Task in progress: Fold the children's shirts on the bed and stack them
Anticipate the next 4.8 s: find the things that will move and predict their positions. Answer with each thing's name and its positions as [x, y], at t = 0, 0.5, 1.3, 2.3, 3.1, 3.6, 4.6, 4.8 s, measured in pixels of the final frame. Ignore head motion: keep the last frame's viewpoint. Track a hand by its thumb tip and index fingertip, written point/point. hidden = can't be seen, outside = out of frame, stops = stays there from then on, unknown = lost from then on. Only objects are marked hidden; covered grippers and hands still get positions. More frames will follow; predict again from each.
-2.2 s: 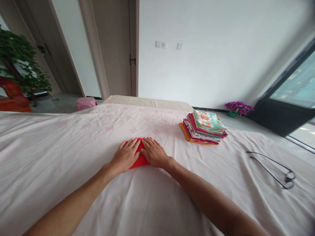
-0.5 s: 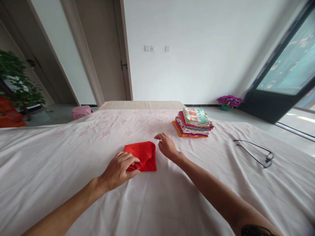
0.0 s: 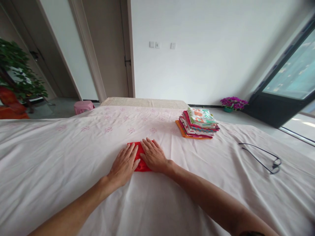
red shirt: [140, 157] [146, 154] [146, 155] [142, 152] [142, 156] [140, 154] [211, 100] [210, 102]
left hand: [139, 158]/[138, 146] [150, 159]/[148, 147] [142, 148]/[144, 146] [153, 158]/[154, 153] [137, 169]/[141, 153] [121, 163]/[134, 155] [119, 148]/[120, 145] [120, 149]/[121, 145]
right hand: [140, 154]/[140, 143] [163, 142]/[162, 137] [159, 152]/[157, 154] [158, 149]/[158, 149] [146, 163]/[145, 147] [136, 174]/[133, 153] [211, 103]/[212, 100] unknown

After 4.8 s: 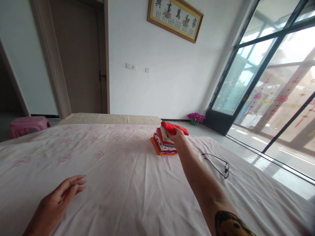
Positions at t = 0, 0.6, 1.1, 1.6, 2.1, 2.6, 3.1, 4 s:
red shirt: [176, 121] [175, 125] [174, 130] [175, 131] [177, 130] [174, 131] stops
left hand: [77, 185]/[80, 178] [79, 183]/[82, 177] [79, 184]/[82, 178] [79, 186]/[82, 183] [83, 186]/[85, 176] [84, 185]/[84, 173] [84, 184]/[84, 173] [81, 183]/[83, 174]

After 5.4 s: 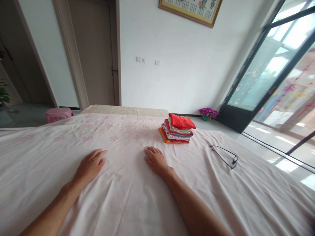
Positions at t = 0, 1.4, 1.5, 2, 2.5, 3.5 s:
red shirt: [182, 122] [182, 122] [182, 122] [182, 122] [175, 120] hidden
left hand: [103, 158]/[105, 151] [104, 156]/[101, 164] [104, 156]/[101, 164] [105, 156]/[101, 164] [105, 156]/[102, 163] [107, 156]/[107, 160]
right hand: [147, 158]/[145, 151] [147, 158]/[145, 151] [146, 160]/[144, 151] [177, 127]/[177, 120] [180, 122]/[179, 121] unknown

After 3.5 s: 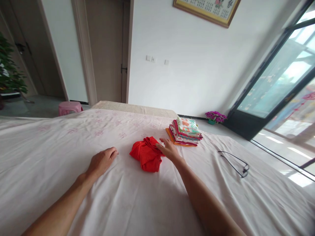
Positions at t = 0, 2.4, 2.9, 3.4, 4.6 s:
white shirt with coral trim: [188, 127] [188, 127] [192, 126] hidden [134, 162]
left hand: [117, 153]/[117, 156] [103, 146]/[102, 139] [103, 150]/[105, 147] [102, 149]/[104, 145] [125, 145]/[128, 146]

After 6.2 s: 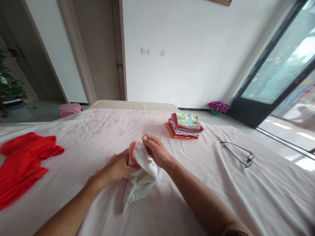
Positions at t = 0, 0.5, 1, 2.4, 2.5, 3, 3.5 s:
white shirt with coral trim: [142, 167] hidden hidden [28, 147] stops
white shirt with yellow trim: [188, 121] [188, 121] [186, 117] [141, 147] stops
right hand: [144, 138]/[144, 143] [177, 124]/[176, 122] [183, 122]/[183, 124] [157, 123]/[157, 121] [155, 130]/[154, 127] [144, 129]/[143, 125] [142, 145]/[141, 142]

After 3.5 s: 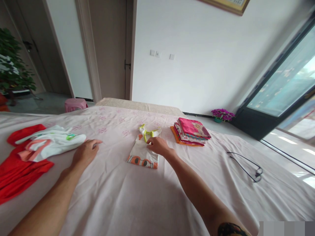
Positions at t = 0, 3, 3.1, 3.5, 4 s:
white shirt with yellow trim: [145, 149] [52, 139] stops
pink cartoon shirt: [194, 128] [194, 128] [138, 171] [140, 165] [140, 163]
left hand: [97, 145]/[101, 143] [102, 146]/[104, 144] [103, 149]/[105, 146] [103, 148]/[105, 146] [129, 152]/[131, 150]
right hand: [148, 148]/[147, 145] [150, 171]/[146, 161] [151, 181]/[144, 171] [148, 133]/[148, 136] [148, 149]/[147, 150]

